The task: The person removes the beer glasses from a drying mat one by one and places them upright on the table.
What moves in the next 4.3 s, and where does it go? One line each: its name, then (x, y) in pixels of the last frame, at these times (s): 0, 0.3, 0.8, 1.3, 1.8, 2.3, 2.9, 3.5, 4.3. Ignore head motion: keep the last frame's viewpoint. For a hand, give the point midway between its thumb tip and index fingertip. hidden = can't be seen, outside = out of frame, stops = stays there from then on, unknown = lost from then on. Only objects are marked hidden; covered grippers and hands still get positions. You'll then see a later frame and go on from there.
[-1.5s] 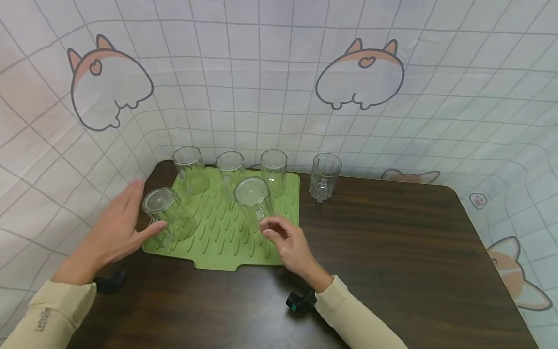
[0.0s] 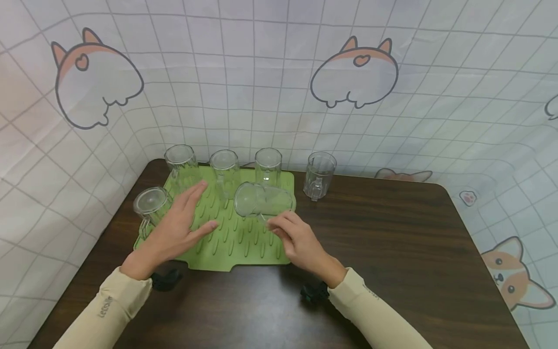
clear glass beer mug: (264, 202) (266, 203) (272, 206) (279, 211) (283, 215) (286, 217) (286, 221) (286, 218) (282, 212)
left hand: (215, 201) (218, 201) (227, 202) (241, 207) (254, 213) (262, 217) (269, 221) (271, 222) (266, 217)
right hand: (269, 226) (269, 229) (277, 230) (284, 237) (286, 242) (288, 246) (288, 249) (293, 244) (303, 227)

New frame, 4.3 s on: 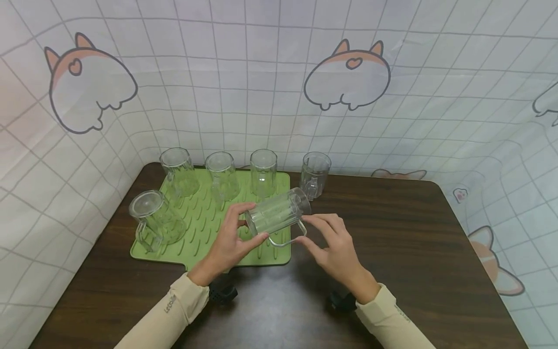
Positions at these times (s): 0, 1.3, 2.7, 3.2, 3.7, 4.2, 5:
clear glass beer mug: (277, 212) (283, 210) (287, 212) (287, 214) (290, 212) (298, 204) (322, 182)
left hand: (262, 218) (265, 217) (269, 219) (268, 217) (266, 216) (251, 209) (215, 190)
right hand: (298, 227) (312, 221) (310, 225) (309, 228) (311, 228) (320, 220) (344, 200)

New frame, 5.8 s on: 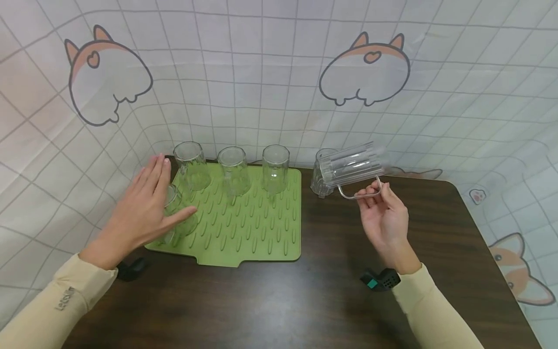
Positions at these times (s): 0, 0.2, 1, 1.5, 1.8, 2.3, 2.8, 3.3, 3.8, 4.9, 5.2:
clear glass beer mug: (351, 166) (358, 162) (379, 154) (377, 158) (373, 161) (366, 167) (363, 171) (357, 175) (354, 177) stops
left hand: (185, 185) (176, 188) (156, 200) (157, 211) (162, 217) (170, 224) (175, 229) (178, 231) stops
right hand: (377, 183) (383, 179) (393, 173) (385, 174) (379, 176) (370, 182) (367, 185) (362, 187) (358, 187) (356, 186) (365, 184)

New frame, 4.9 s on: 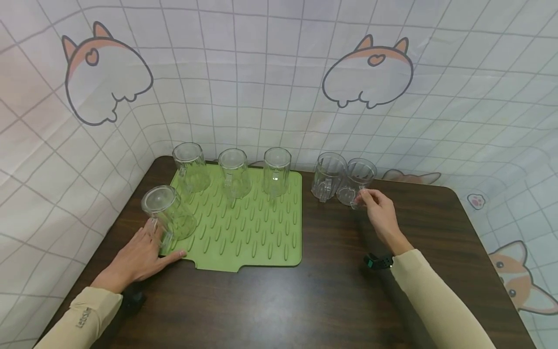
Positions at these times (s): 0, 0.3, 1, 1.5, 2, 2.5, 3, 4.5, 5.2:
right hand: (358, 190) (368, 187) (370, 179) (330, 189) (291, 202) (254, 213) (220, 224) (160, 234) (164, 232)

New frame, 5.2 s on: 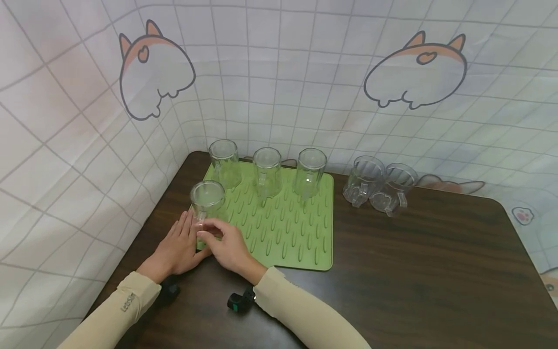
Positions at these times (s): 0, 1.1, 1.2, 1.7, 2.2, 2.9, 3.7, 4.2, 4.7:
clear glass beer mug: (211, 206) (222, 204) (223, 204) (230, 207) (243, 206) (266, 206) (291, 204) (305, 205) (312, 204)
left hand: (207, 230) (210, 229) (209, 228) (210, 229) (210, 229) (209, 227) (211, 225) (226, 222) (240, 219)
right hand: (200, 226) (226, 225) (229, 225) (239, 227) (254, 226) (277, 224) (304, 224) (316, 225) (322, 227)

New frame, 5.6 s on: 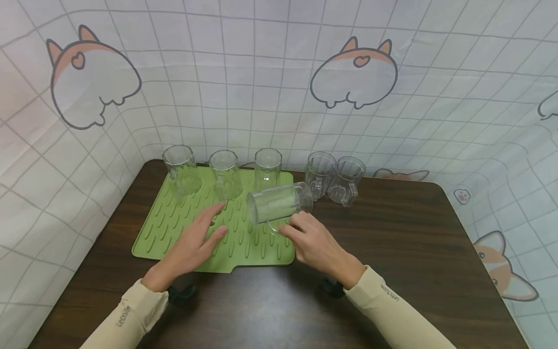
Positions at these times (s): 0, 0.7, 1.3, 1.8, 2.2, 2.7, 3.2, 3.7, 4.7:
clear glass beer mug: (280, 203) (278, 209) (279, 213) (282, 215) (282, 214) (282, 214) (284, 212) (284, 210) (289, 206)
left hand: (228, 214) (247, 212) (256, 216) (261, 217) (261, 219) (260, 219) (261, 218) (262, 217) (266, 213)
right hand: (283, 227) (284, 235) (282, 242) (283, 243) (284, 245) (285, 245) (285, 240) (307, 222) (323, 218)

